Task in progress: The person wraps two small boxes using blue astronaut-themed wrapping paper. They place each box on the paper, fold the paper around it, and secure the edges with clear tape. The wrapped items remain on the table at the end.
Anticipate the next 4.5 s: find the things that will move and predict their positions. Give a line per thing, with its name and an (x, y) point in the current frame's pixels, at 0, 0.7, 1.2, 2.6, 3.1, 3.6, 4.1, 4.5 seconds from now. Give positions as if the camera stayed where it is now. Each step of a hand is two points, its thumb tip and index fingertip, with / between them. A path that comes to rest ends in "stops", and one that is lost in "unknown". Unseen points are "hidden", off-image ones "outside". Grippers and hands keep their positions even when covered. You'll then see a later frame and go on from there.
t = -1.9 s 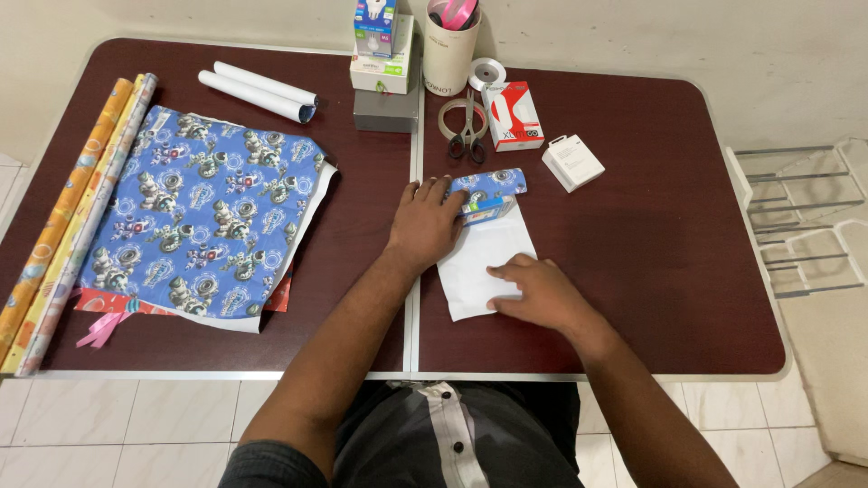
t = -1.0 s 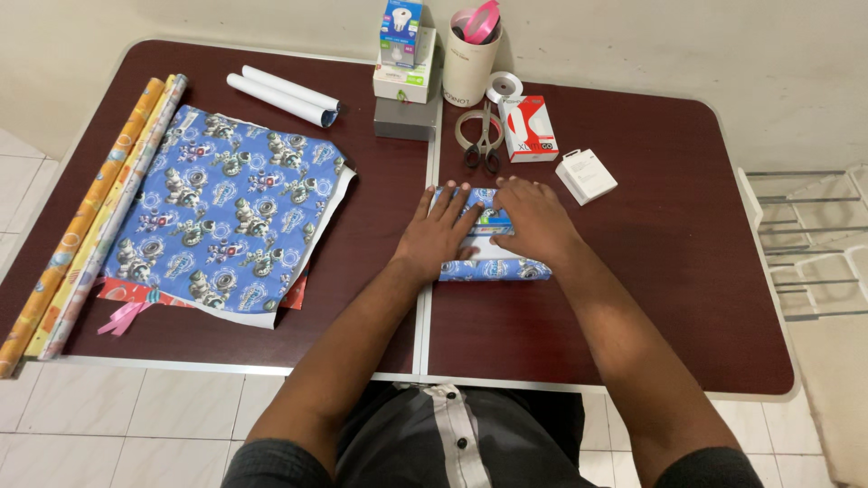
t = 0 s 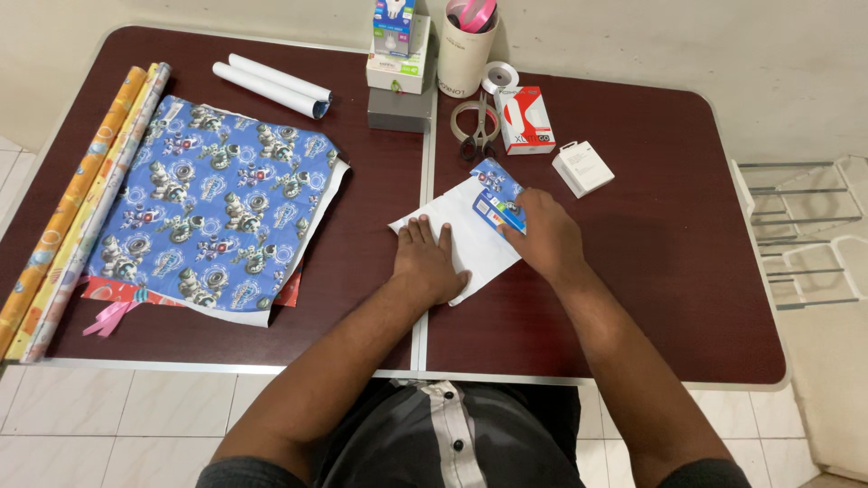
small sheet of blue astronaut wrapping paper: (477, 233) (473, 231) (478, 231) (469, 228) (482, 215) (475, 216) (473, 210) (476, 209)
small blue light bulb box: (500, 213) (498, 212) (507, 214) hidden (491, 230) (480, 228) (476, 222) (475, 221)
left hand: (467, 273)/(442, 221) (455, 267)/(437, 225) (420, 250)/(392, 208) (426, 231)/(390, 202) (446, 237)/(443, 246) (448, 226)/(447, 222) (443, 221)/(455, 221) (453, 221)/(465, 223)
right hand: (503, 228)/(520, 200) (513, 207)/(522, 202) (517, 210)/(539, 199) (482, 237)/(501, 218) (492, 226)/(522, 207) (477, 227)/(510, 205) (478, 223)/(513, 203) (479, 220)/(513, 203)

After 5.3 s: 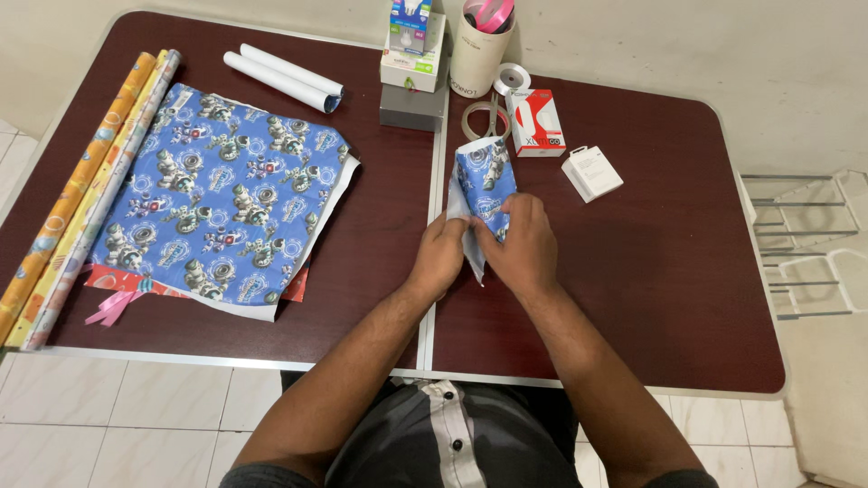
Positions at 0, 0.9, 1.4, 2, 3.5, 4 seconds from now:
left hand: (461, 219)/(477, 219) (464, 222)/(477, 212) (471, 220)/(477, 200) (472, 220)/(477, 196) (469, 212)/(470, 194) (471, 214)/(453, 190)
right hand: (476, 222)/(506, 205) (483, 215)/(511, 209) (483, 220)/(504, 212) (485, 225)/(502, 212) (480, 226)/(518, 180) (479, 223)/(521, 184)

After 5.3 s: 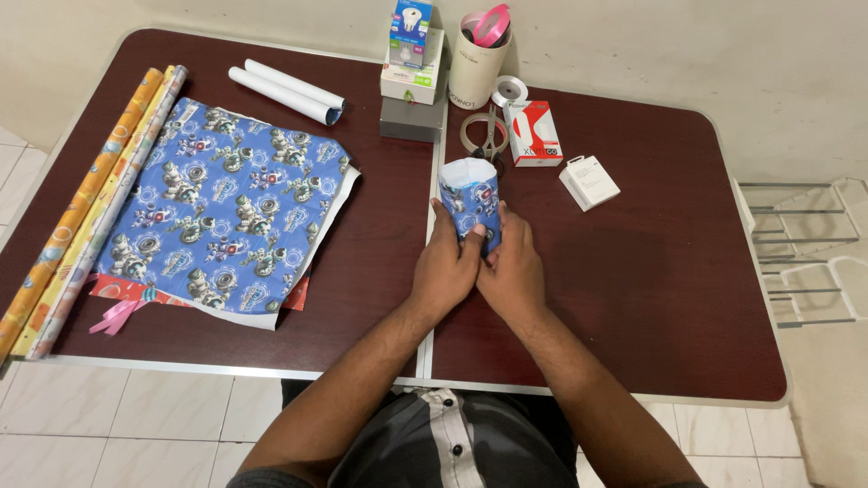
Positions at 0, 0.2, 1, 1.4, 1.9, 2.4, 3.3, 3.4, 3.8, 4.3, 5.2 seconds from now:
small sheet of blue astronaut wrapping paper: (472, 209) (470, 209) (495, 203) (491, 204) (451, 197) (457, 211) (478, 195) (491, 200) (502, 225) (500, 225) (510, 236)
small blue light bulb box: hidden hidden hidden hidden hidden hidden (480, 176) (500, 191) hidden hidden (523, 225)
left hand: (478, 229)/(432, 203) (476, 224)/(431, 198) (487, 238)/(474, 191) (484, 241)/(475, 187) (436, 193)/(445, 182) (428, 194)/(453, 209) (476, 227)/(444, 174) (486, 242)/(466, 187) (501, 255)/(503, 217) (495, 255)/(500, 216) (502, 271)/(489, 222)
right hand: (471, 247)/(503, 204) (472, 250)/(502, 205) (495, 224)/(519, 193) (542, 219)/(583, 180) (552, 227)/(560, 191) (501, 247)/(511, 216) (501, 267)/(515, 208) (507, 249)/(540, 193) (524, 226)/(559, 192) (509, 238)/(514, 230) (537, 252)/(540, 219)

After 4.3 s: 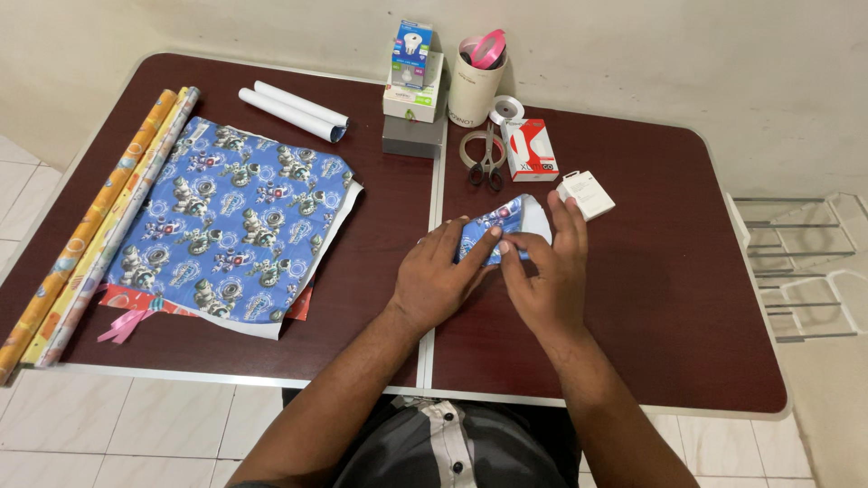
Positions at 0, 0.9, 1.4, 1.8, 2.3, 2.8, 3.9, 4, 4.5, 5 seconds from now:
small sheet of blue astronaut wrapping paper: (496, 235) (506, 246) (503, 248) (502, 249) (501, 248) (498, 252) (505, 266) (505, 267) (505, 271) (503, 262)
left hand: (491, 263)/(496, 226) (499, 279)/(485, 232) (502, 282)/(490, 233) (504, 284)/(492, 234) (501, 282)/(492, 237) (499, 286)/(489, 238) (502, 299)/(499, 249) (502, 300)/(500, 251) (501, 304)/(504, 260) (501, 292)/(497, 248)
right hand: (505, 247)/(510, 240) (533, 261)/(535, 229) (527, 265)/(526, 229) (523, 265)/(520, 236) (519, 271)/(517, 239) (514, 274)/(508, 248) (521, 252)/(519, 226) (520, 255)/(512, 229) (517, 250)/(513, 243) (537, 248)/(523, 224)

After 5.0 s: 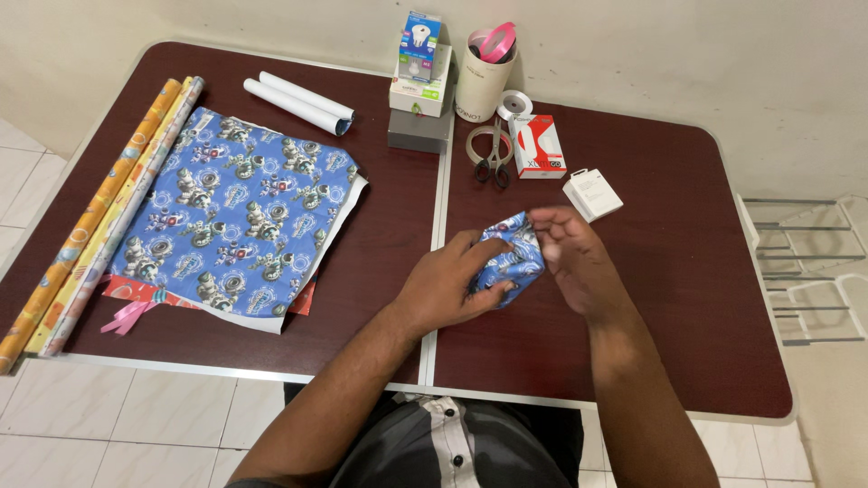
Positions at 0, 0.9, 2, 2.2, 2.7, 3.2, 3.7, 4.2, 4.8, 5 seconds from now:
left hand: (506, 289)/(503, 244) (508, 285)/(502, 239) (509, 289)/(508, 249) (509, 291)/(506, 248) (511, 288)/(507, 244) (510, 285)/(507, 240) (509, 289)/(504, 246) (512, 298)/(509, 257) stops
right hand: (544, 246)/(530, 221) (526, 246)/(525, 243) (522, 239)/(513, 215) (520, 237)/(513, 223) (521, 236)/(513, 225) (526, 247)/(516, 235) (533, 239)/(518, 222) (536, 230)/(528, 227) (527, 233)/(521, 216) (526, 230)/(519, 216)

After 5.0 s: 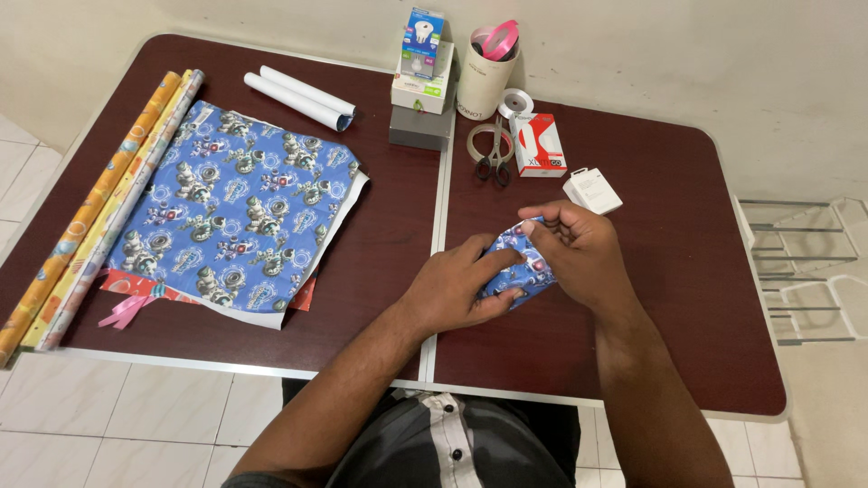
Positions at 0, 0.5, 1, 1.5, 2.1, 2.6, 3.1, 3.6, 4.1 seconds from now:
right hand: (529, 229)/(522, 215) (533, 238)/(523, 224) (535, 227)/(532, 229) (537, 237)/(529, 235) (524, 236)/(521, 234) (526, 232)/(521, 235) (523, 237)/(517, 236) (515, 246)/(512, 243) (535, 244)/(518, 222)

